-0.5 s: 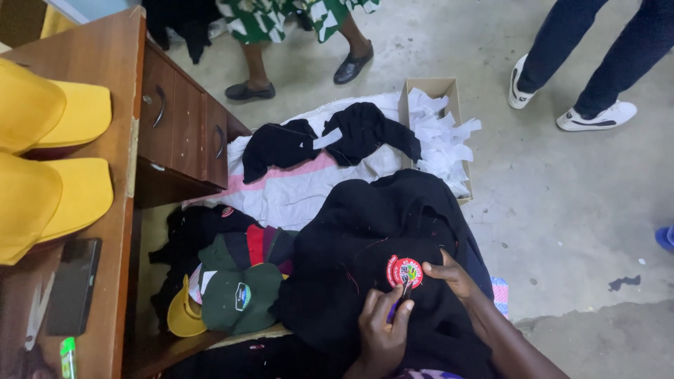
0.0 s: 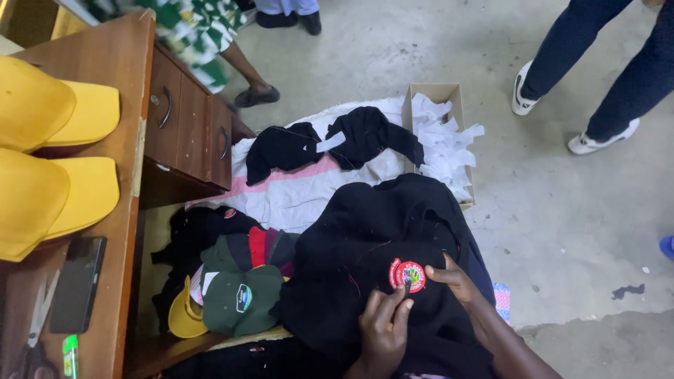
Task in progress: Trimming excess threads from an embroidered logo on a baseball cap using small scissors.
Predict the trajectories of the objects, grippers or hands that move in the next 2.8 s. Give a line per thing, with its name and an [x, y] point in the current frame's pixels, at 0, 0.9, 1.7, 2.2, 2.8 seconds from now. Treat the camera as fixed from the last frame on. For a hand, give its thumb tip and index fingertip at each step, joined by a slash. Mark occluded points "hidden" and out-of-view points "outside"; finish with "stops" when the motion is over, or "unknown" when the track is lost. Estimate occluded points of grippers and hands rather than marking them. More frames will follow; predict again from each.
small purple-handled thread snips: [403, 296] [403, 301] [398, 309] [401, 303] [400, 303]
left hand: [409, 303]/[405, 288] [412, 309]/[405, 295] [411, 318]/[406, 299] [413, 313]/[403, 295] [411, 312]/[405, 296]

